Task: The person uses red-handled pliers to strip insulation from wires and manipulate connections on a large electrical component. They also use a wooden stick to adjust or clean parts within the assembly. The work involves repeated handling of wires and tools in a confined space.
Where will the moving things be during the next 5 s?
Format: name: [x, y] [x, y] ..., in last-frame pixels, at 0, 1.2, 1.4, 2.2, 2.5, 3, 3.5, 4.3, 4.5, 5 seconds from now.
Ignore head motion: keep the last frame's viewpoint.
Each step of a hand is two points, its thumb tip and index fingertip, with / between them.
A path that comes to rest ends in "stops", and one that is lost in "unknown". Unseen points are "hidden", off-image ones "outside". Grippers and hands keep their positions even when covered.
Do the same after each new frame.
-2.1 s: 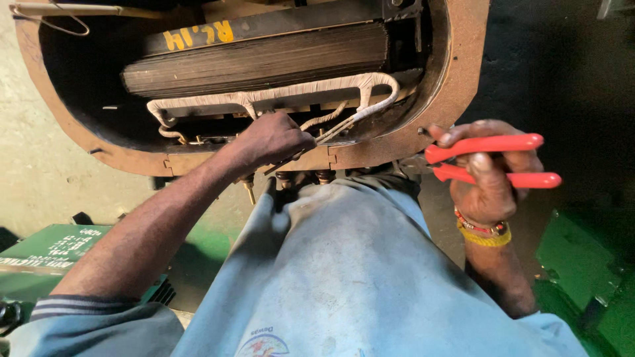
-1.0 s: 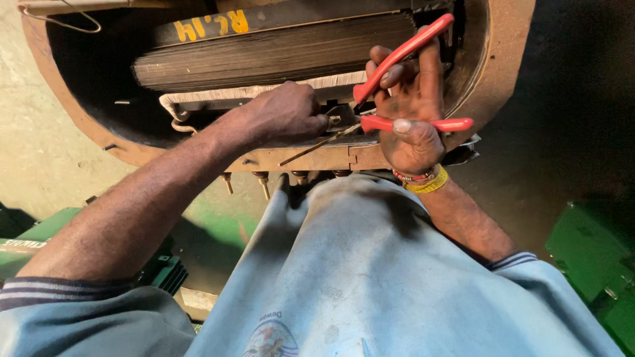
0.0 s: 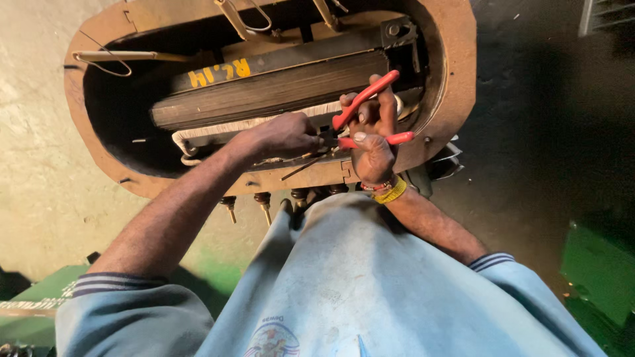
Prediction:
red-handled pliers: [355, 127] [341, 162] [342, 156] [356, 155] [361, 149] [353, 136] [323, 146] [338, 156] [338, 150] [351, 152]
thick paper-wrapped wire end: hidden [284, 149] [284, 149] [284, 149] [284, 149] [284, 149] [284, 149] [283, 159] [279, 143] [290, 130]
left hand: [323, 143]/[307, 150] [347, 145]/[325, 118] [354, 154]/[326, 125] [366, 147]/[337, 117] [372, 144]/[340, 115] [364, 128]/[331, 99] [230, 172]/[198, 152] [257, 211]/[294, 153] [261, 207]/[291, 144] [302, 211]/[302, 136]
right hand: [362, 140]/[373, 78] [322, 145]/[288, 115] [334, 146]/[315, 110] [349, 152]/[333, 116] [356, 151]/[348, 115] [345, 137]/[332, 99] [374, 157]/[374, 139] [380, 176]/[356, 120] [387, 168]/[377, 135] [397, 178]/[386, 138]

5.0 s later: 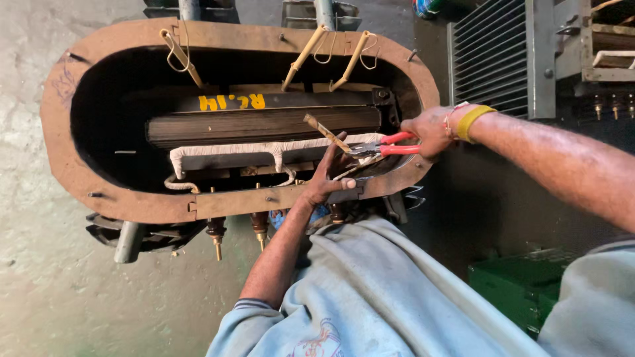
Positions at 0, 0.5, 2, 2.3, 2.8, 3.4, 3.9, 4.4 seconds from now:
red-handled pliers: [391, 145] [395, 161] [428, 258] [422, 239] [424, 195] [383, 149] [369, 145] [380, 163]
thin paper-wrapped wire end: [347, 173] [347, 173] [344, 160] [344, 160] [338, 162] [338, 163] [321, 162] [321, 162]
left hand: [354, 187]/[345, 135] [361, 188]/[345, 142] [333, 162]/[333, 162] [337, 167]/[336, 164] [338, 164]/[335, 159] [332, 172]/[328, 167] [372, 179]/[358, 150] [384, 153]/[371, 130]
right hand: [433, 156]/[415, 137] [430, 180]/[416, 163] [437, 282]/[432, 258] [430, 265]/[425, 256] [439, 215]/[434, 203] [407, 163]/[401, 157] [383, 157]/[381, 147] [389, 159]/[376, 135]

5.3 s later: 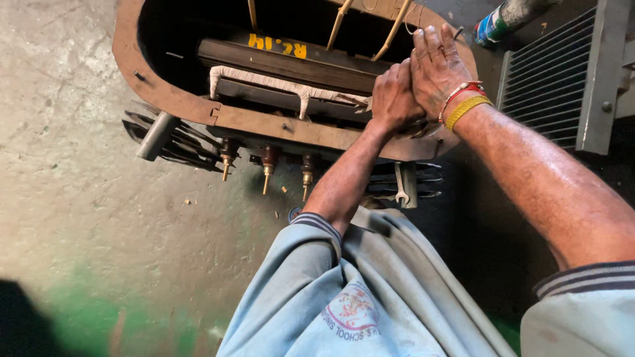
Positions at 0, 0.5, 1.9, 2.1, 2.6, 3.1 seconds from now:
red-handled pliers: hidden hidden [424, 89] [427, 86] [428, 92] [427, 108]
thin paper-wrapped wire end: [349, 100] [349, 100] [366, 107] [363, 104] [381, 82] hidden
left hand: [428, 95]/[411, 58] [426, 86]/[414, 52] [358, 103]/[368, 93] [359, 101]/[377, 97] [365, 103]/[384, 100] [365, 105]/[382, 109]
right hand: [419, 79]/[419, 46] [420, 72]/[425, 53] [456, 91]/[454, 74] [447, 83]/[439, 63] [460, 105]/[466, 93] [462, 109]/[464, 88]

